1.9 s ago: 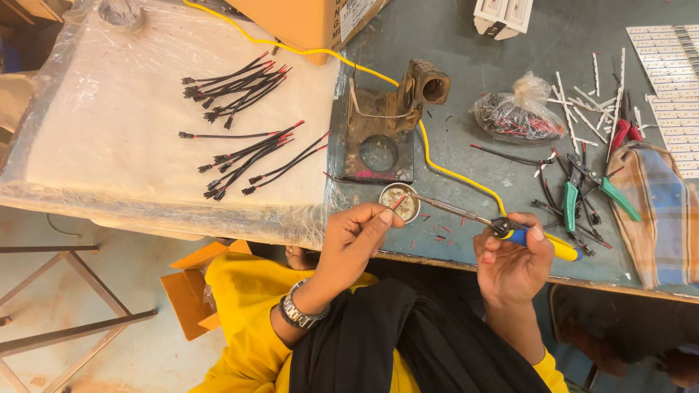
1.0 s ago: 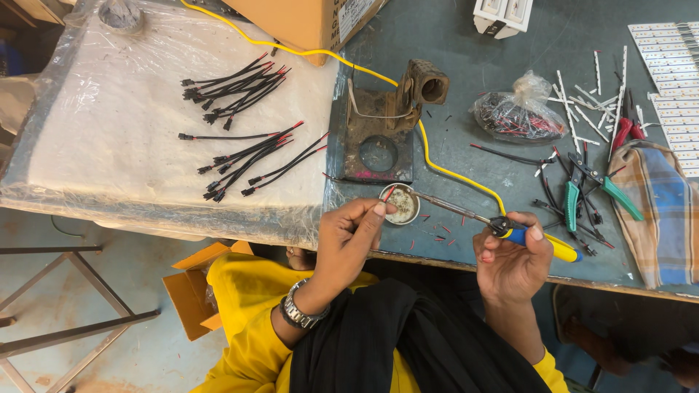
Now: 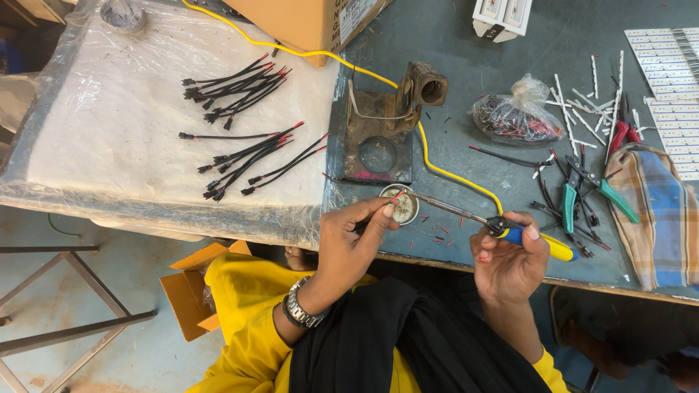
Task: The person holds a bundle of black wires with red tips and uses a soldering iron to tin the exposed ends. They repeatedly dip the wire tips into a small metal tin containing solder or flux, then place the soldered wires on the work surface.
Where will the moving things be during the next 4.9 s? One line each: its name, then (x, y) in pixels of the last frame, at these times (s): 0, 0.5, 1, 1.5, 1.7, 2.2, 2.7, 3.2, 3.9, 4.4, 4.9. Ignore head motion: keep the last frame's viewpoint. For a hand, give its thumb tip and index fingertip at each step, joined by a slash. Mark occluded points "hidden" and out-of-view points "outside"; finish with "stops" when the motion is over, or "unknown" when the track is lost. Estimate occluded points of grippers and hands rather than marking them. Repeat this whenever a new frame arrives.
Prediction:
yellow and blue soldering iron: (512, 233) (511, 232) (511, 233) (514, 234) (520, 232) (517, 229) (524, 223) (545, 208) (499, 138) (474, 163) (462, 156)
bundle of black wires with red tips: (252, 159) (252, 159) (252, 159) (252, 159) (252, 159) (252, 159) (252, 159) (262, 153) (282, 148) (275, 157) (265, 168)
right hand: (534, 232)/(511, 223) (532, 231)/(509, 223) (532, 233)/(509, 224) (535, 232)/(512, 224) (543, 231)/(519, 221) (547, 229)/(521, 222) (560, 227)/(531, 219) (579, 215)/(554, 201) (478, 118)/(478, 117) (444, 151)/(464, 135) (425, 197)/(430, 173)

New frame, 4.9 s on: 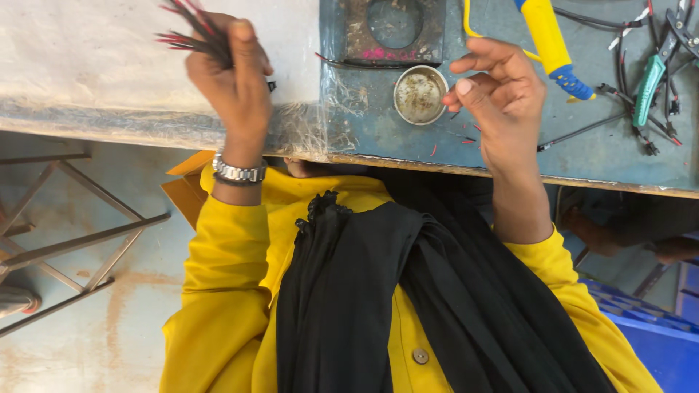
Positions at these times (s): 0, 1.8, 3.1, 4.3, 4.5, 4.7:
bundle of black wires with red tips: (218, 46) (141, 251) (366, 76) (371, 82) (376, 81) (376, 85)
left hand: (239, 25)/(250, 39) (226, 170)/(245, 185) (379, 102)/(388, 65) (417, 78)/(405, 83) (416, 82)/(410, 81) (418, 86)/(409, 85)

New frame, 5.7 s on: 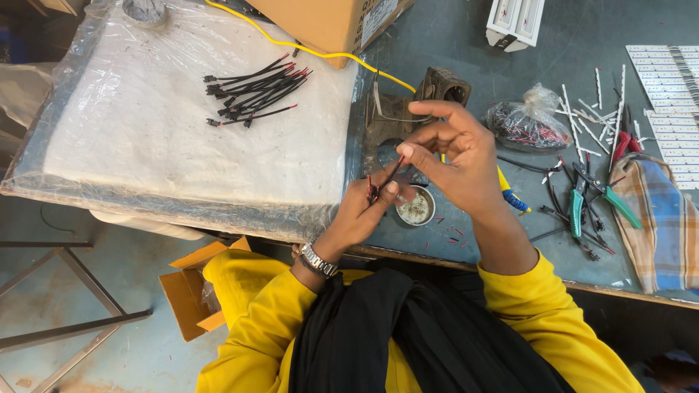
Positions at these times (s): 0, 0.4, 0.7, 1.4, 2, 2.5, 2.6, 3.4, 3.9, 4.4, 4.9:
bundle of black wires with red tips: (374, 194) (374, 192) (367, 190) (383, 190) (388, 194) (391, 196) (395, 200) (390, 202) (389, 205) stops
left hand: (396, 186)/(404, 158) (400, 184)/(412, 159) (396, 183)/(402, 167) (406, 188)/(408, 194) (402, 209)/(382, 208) (413, 210)/(411, 208) (417, 210)/(422, 204) (410, 206)/(420, 203) (402, 219)/(420, 219) (420, 224)/(425, 221) (419, 221)/(421, 219)
right hand: (405, 150)/(412, 108) (415, 145)/(427, 106) (408, 151)/(417, 111) (405, 168)/(409, 136) (387, 215)/(379, 175) (408, 202)/(411, 171) (410, 195)/(415, 177) (409, 181)/(409, 176) (406, 182)/(402, 176) (413, 153)/(409, 150) (451, 117)/(444, 116)

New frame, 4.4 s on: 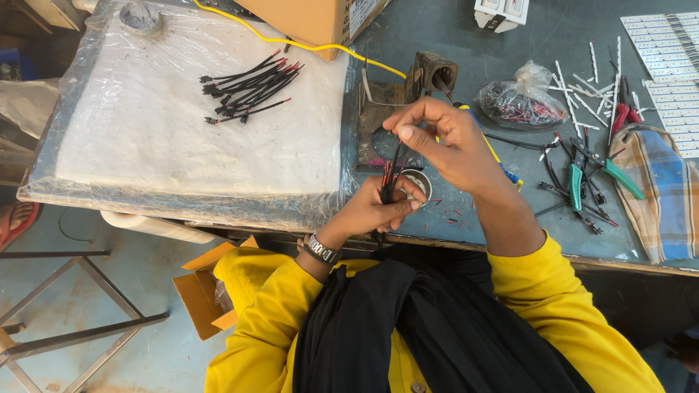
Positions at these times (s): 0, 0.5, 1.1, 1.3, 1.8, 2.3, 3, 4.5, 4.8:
bundle of black wires with red tips: (386, 194) (385, 193) (379, 189) (380, 185) (358, 169) (356, 174) (370, 200) (297, 252) (291, 236)
left hand: (416, 205)/(421, 203) (415, 204)/(417, 202) (375, 163)/(411, 189) (386, 174)/(410, 191) (365, 154)/(376, 180) (357, 159)/(372, 182) (364, 162)/(373, 183) (302, 241)/(323, 261) (282, 221)/(305, 251)
right hand: (401, 133)/(398, 130) (433, 92)/(428, 92) (466, 130)/(460, 131) (396, 153)/(398, 148) (431, 270)/(421, 268) (398, 254)/(398, 243) (382, 322)/(354, 312) (372, 296)/(363, 289) (389, 296)/(392, 294)

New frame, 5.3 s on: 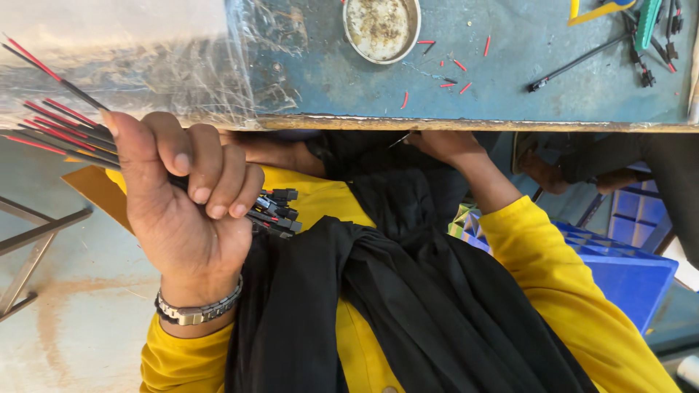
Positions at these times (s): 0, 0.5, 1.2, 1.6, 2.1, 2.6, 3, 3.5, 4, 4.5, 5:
bundle of black wires with red tips: (137, 162) (184, 138) (344, 154) (347, 149) (351, 151) (339, 139) (333, 151) (335, 153) (289, 81) outside outside
left hand: (110, 124)/(181, 177) (179, 103)/(229, 152) (397, 164)/(411, 153) (394, 156)/(405, 149) (399, 158)/(407, 156) (396, 168)/(398, 163) (399, 184)/(399, 165) (408, 173)/(400, 165) (360, 72)/(360, 74) outside/(338, 7) outside/(328, 52)
right hand: (404, 139)/(408, 107) (416, 165)/(418, 157) (420, 158)/(418, 161) (430, 150)/(410, 156) (415, 167)/(411, 162) (411, 175)/(406, 173) (418, 170)/(410, 169) (424, 154)/(412, 155) (415, 137)/(451, 89) (383, 193)/(397, 166) (397, 157)/(429, 85)

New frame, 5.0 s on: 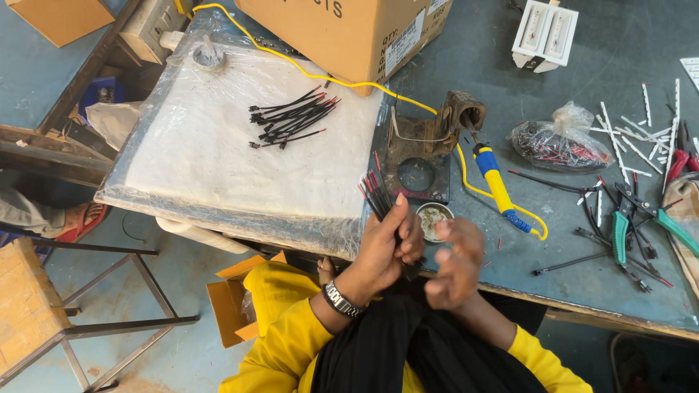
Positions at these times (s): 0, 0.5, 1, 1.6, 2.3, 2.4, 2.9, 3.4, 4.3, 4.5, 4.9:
bundle of black wires with red tips: (381, 207) (391, 206) (376, 198) (372, 194) (388, 204) (390, 204) (407, 216) (416, 215) (408, 223) (409, 225) (405, 229)
left hand: (401, 199)/(403, 231) (410, 206)/(406, 219) (393, 192)/(408, 203) (385, 188)/(405, 197) (411, 211)/(410, 220) (409, 211)/(413, 217) (420, 240)/(417, 245) (413, 229)/(417, 239) (411, 230)/(420, 238) stops
right hand: (427, 276)/(440, 247) (411, 198)/(406, 180) (402, 177)/(397, 171) (397, 183)/(395, 175) (400, 199)/(393, 184) (398, 206)/(389, 185) (404, 212)/(389, 212) (416, 207)/(403, 219) (431, 217)/(426, 206) (433, 218)/(430, 210) (454, 212)/(457, 198)

